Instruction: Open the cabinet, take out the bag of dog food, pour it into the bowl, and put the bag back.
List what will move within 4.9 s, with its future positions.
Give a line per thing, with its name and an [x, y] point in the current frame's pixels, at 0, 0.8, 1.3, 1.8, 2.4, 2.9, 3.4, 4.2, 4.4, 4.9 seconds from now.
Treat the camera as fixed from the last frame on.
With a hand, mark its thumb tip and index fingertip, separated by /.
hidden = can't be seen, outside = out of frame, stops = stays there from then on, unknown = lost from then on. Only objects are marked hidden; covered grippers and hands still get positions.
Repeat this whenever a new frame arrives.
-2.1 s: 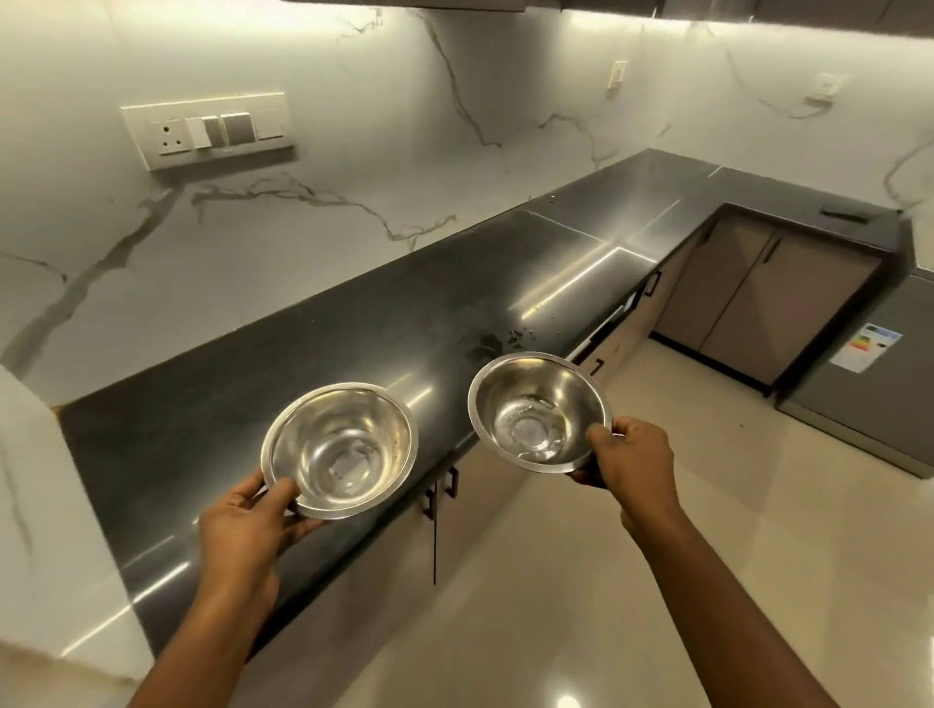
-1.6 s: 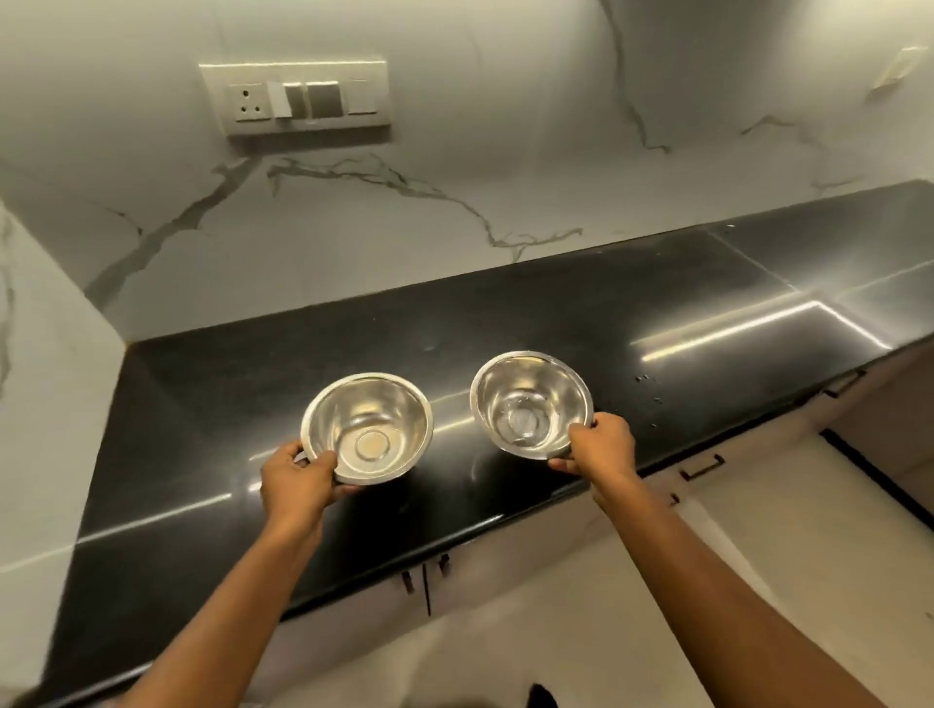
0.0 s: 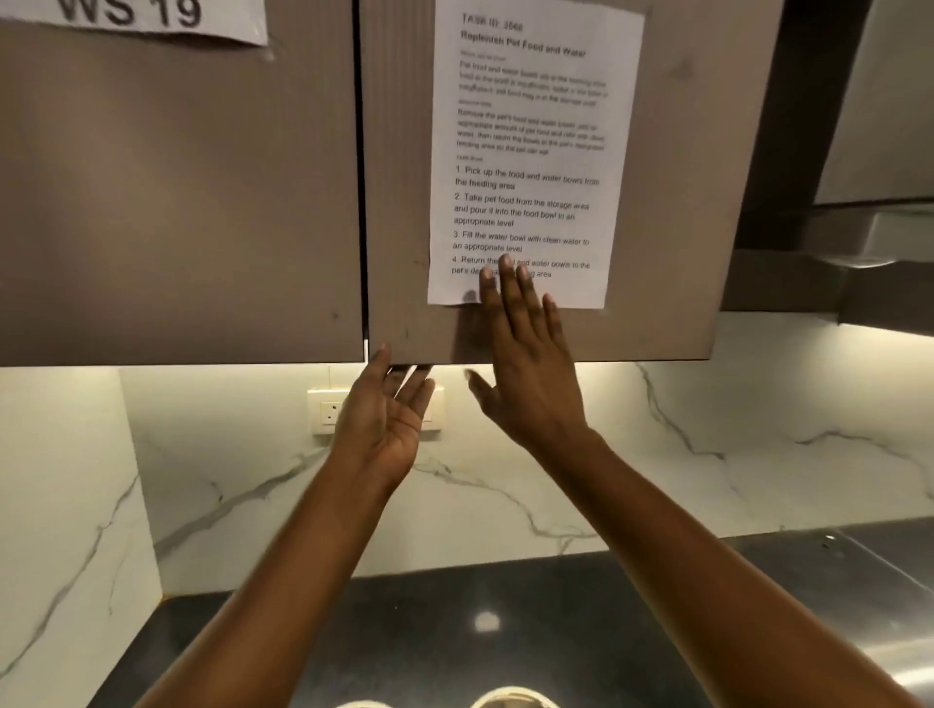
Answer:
brown cabinet door with paper sheet: [552, 175] [911, 124] outside outside [889, 110] stops
red dog food bag: hidden [482, 234] [482, 234] [482, 234] [469, 237] [465, 232] [528, 226] outside outside outside

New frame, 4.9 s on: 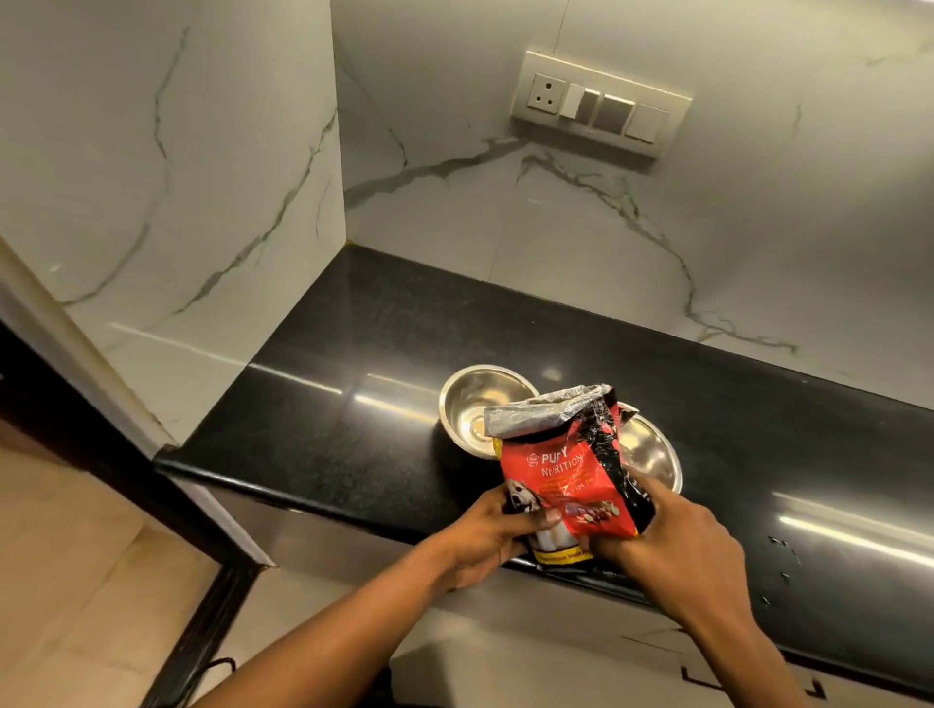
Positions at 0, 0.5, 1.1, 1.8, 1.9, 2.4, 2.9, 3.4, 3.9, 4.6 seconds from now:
red dog food bag: [566, 474] [567, 471] [564, 471] [566, 472] [566, 474] [572, 472] [583, 476] [617, 442] [830, 277] outside
left hand: [556, 520]/[563, 494] [566, 516]/[571, 493] [564, 519]/[567, 498] [563, 519]/[566, 500] [564, 522]/[567, 503] [572, 524]/[571, 500] [559, 526]/[549, 477] [551, 481]/[566, 410] [753, 372]/[795, 246] outside
right hand: [579, 540]/[603, 470] [583, 523]/[605, 467] [578, 524]/[603, 461] [581, 524]/[604, 461] [583, 525]/[606, 462] [589, 533]/[611, 465] [568, 558]/[605, 502] [562, 516]/[614, 466] [740, 370]/[759, 332] outside

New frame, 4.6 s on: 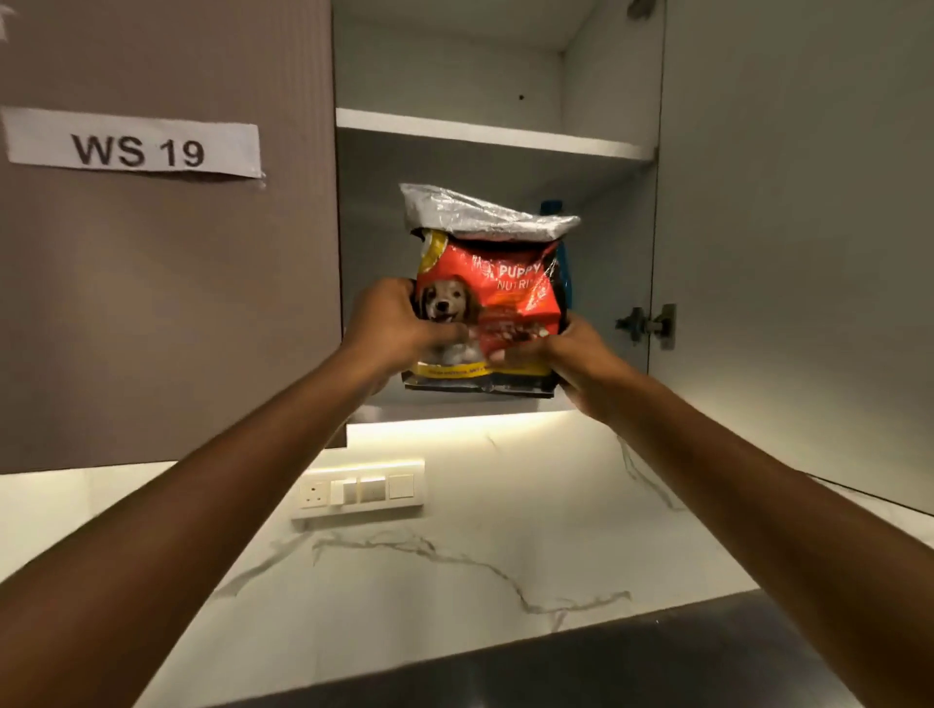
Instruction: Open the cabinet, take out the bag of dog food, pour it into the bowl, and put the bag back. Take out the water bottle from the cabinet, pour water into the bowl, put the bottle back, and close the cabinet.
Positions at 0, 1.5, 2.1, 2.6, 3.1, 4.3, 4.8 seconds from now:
red dog food bag: [485, 295] [452, 317] [445, 312] stops
blue water bottle: [563, 277] [550, 289] [557, 290] [573, 567] outside outside outside
left hand: [466, 341]/[444, 310] [460, 336]/[423, 319] [530, 319]/[509, 311] [569, 586]/[553, 545] outside outside outside
right hand: [498, 370]/[503, 330] [527, 299]/[589, 271] [537, 314]/[574, 296] [568, 623]/[587, 564] outside outside outside

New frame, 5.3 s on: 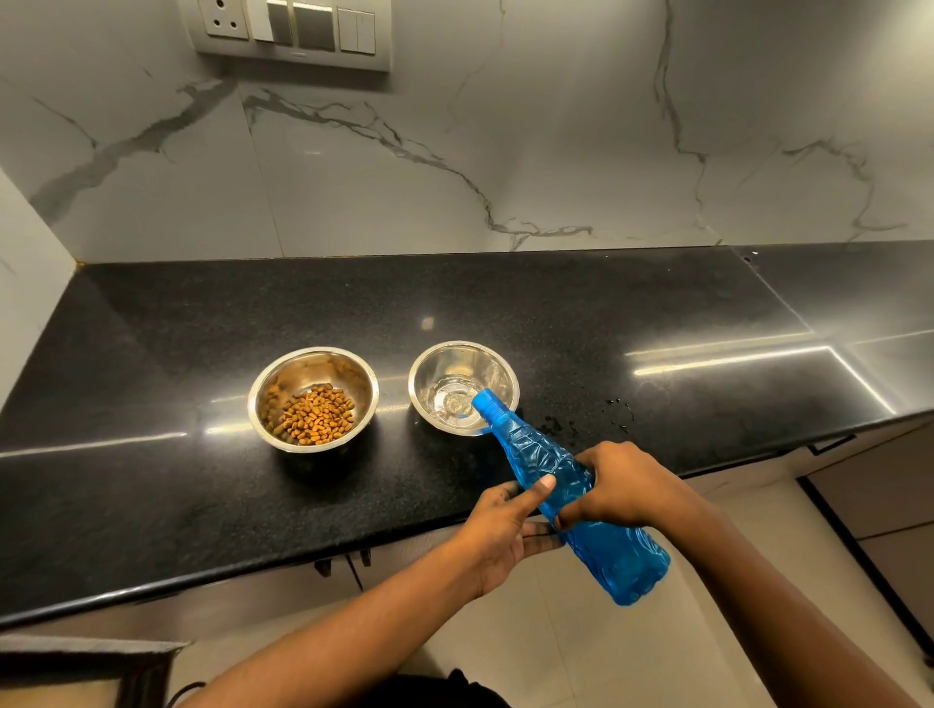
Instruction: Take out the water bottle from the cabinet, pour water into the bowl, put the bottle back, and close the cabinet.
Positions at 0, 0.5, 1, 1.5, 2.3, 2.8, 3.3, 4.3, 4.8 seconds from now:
blue water bottle: [572, 499] [573, 500] [563, 486] [535, 414] outside outside outside outside outside
left hand: [554, 483]/[553, 480] [553, 483]/[552, 481] [549, 472]/[545, 468] [532, 412]/[523, 394] outside outside outside unknown
right hand: [556, 524]/[566, 481] [555, 525]/[566, 482] [550, 517]/[555, 476] [524, 451]/[530, 394] outside outside outside unknown

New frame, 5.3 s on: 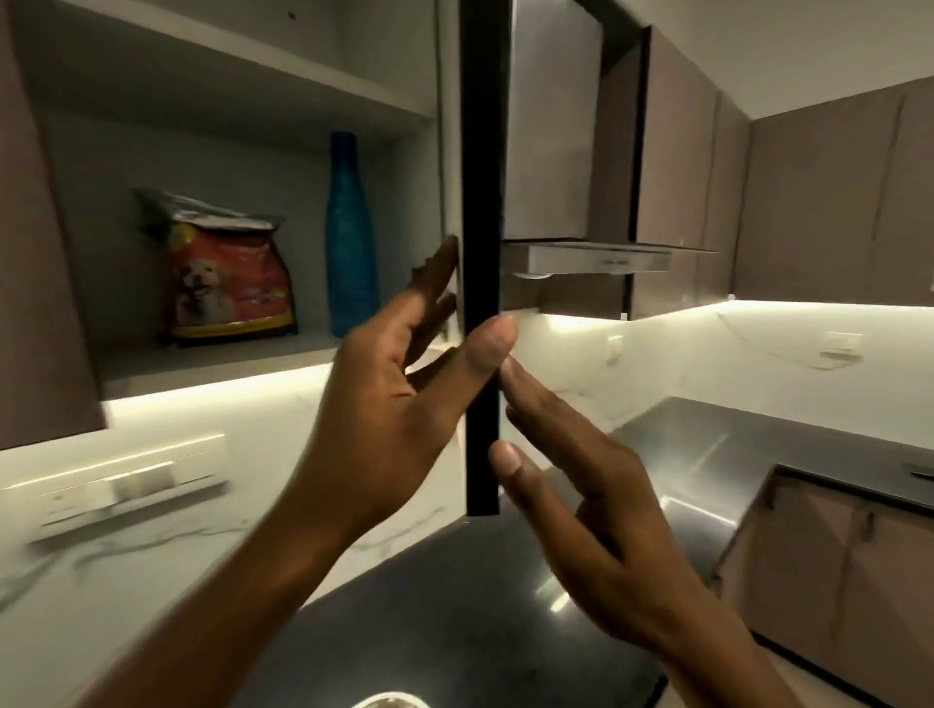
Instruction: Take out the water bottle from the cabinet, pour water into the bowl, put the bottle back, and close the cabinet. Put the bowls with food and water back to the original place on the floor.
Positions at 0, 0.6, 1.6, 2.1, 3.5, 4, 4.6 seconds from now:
stainless steel bowl: [391, 701] [391, 701] [391, 701] [391, 701] outside hidden hidden
brown cabinet door with paper sheet: [483, 241] [338, 190] [335, 253] hidden hidden hidden hidden
left hand: [481, 330]/[458, 253] [167, 350]/[87, 234] [132, 353]/[102, 278] outside unknown
right hand: [483, 450]/[481, 358] [185, 436]/[195, 347] [157, 404]/[166, 335] [330, 648]/[337, 602] outside unknown

